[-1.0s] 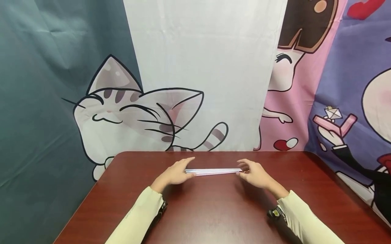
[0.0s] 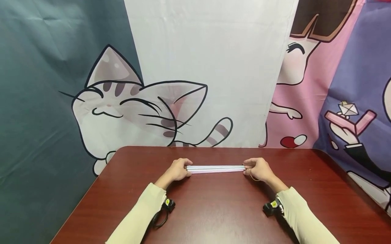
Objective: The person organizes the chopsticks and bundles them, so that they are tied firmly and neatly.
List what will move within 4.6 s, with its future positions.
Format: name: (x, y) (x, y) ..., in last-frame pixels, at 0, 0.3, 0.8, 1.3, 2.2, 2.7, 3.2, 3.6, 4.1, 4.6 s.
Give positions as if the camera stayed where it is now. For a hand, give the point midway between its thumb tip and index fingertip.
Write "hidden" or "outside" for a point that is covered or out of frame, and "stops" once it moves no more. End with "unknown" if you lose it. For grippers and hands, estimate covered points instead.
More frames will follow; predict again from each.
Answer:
left hand: (191, 170) (190, 170) (190, 173) (189, 177) (190, 181) (190, 181) (192, 179) (192, 179) (193, 175) (194, 170)
right hand: (244, 169) (244, 171) (244, 173) (243, 174) (243, 178) (243, 179) (242, 178) (243, 181) (243, 173) (243, 170)

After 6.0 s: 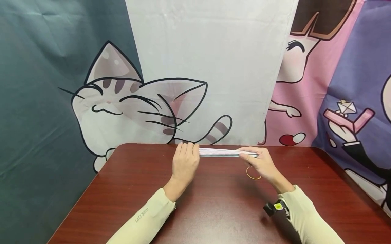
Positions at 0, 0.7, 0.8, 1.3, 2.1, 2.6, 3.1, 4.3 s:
bundle of white chopsticks: (220, 152) (221, 145) (222, 144) (226, 142) (227, 141) (229, 141) (226, 142) (223, 139)
left hand: (195, 148) (196, 140) (199, 138) (201, 139) (204, 135) (207, 138) (202, 137) (201, 135)
right hand: (239, 154) (241, 144) (237, 145) (241, 139) (234, 141) (242, 138) (238, 140) (234, 139)

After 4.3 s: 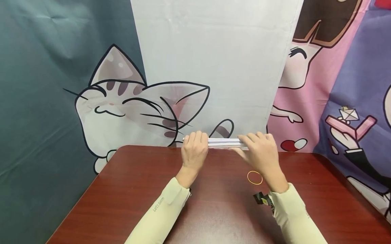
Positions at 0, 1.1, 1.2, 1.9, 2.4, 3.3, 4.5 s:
yellow rubber band: (255, 178) (255, 178) (255, 178) (255, 178) (255, 178) (255, 178) (256, 161)
right hand: (236, 143) (249, 145) (246, 146) (243, 148) (246, 147) (261, 171) (259, 156)

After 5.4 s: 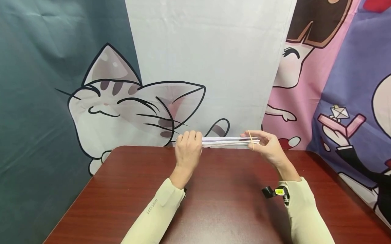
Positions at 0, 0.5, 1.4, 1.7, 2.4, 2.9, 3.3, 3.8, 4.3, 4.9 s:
bundle of white chopsticks: (218, 142) (221, 145) (223, 148) (223, 148) (217, 142) (215, 139) (214, 136) (218, 140) (220, 141) (226, 150)
yellow rubber band: (250, 138) (247, 140) (237, 145) (236, 148) (239, 145) (243, 138) (244, 138) (248, 137) (247, 142) (249, 151)
left hand: (197, 138) (201, 140) (204, 143) (203, 144) (197, 141) (193, 138) (191, 136) (194, 134) (197, 135) (205, 141)
right hand: (247, 140) (245, 139) (234, 148) (232, 151) (233, 146) (240, 136) (247, 131) (243, 135) (243, 141) (244, 154)

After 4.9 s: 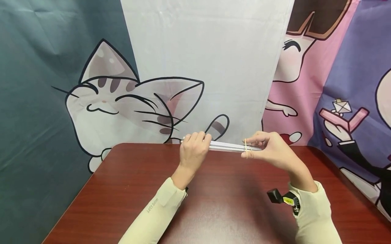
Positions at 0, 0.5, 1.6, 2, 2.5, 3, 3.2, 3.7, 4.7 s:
bundle of white chopsticks: (224, 146) (224, 145) (211, 129) (211, 130) (216, 138) (227, 147) (226, 146) (225, 143) (226, 146)
yellow rubber band: (246, 148) (243, 147) (241, 134) (245, 130) (252, 137) (247, 147) (250, 150) (250, 143) (244, 149)
left hand: (203, 138) (203, 139) (185, 126) (184, 125) (191, 130) (204, 139) (204, 137) (201, 135) (203, 138)
right hand: (242, 150) (239, 151) (243, 135) (254, 126) (250, 135) (247, 149) (252, 148) (249, 147) (240, 150)

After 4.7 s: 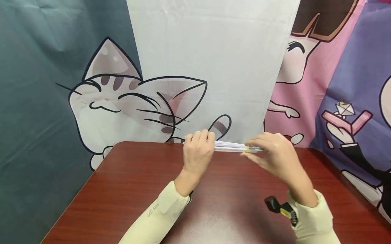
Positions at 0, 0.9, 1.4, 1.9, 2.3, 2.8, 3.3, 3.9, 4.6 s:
bundle of white chopsticks: (229, 146) (231, 148) (230, 147) (239, 153) (240, 154) (240, 153) (225, 143) (229, 138) (229, 141)
yellow rubber band: (247, 149) (245, 150) (242, 147) (249, 154) (245, 154) (242, 153) (227, 143) (230, 138) (229, 141)
left hand: (207, 137) (207, 140) (207, 139) (215, 143) (216, 144) (216, 145) (204, 137) (208, 134) (206, 137)
right hand: (244, 150) (240, 151) (244, 150) (238, 156) (238, 156) (239, 157) (248, 142) (242, 136) (242, 142)

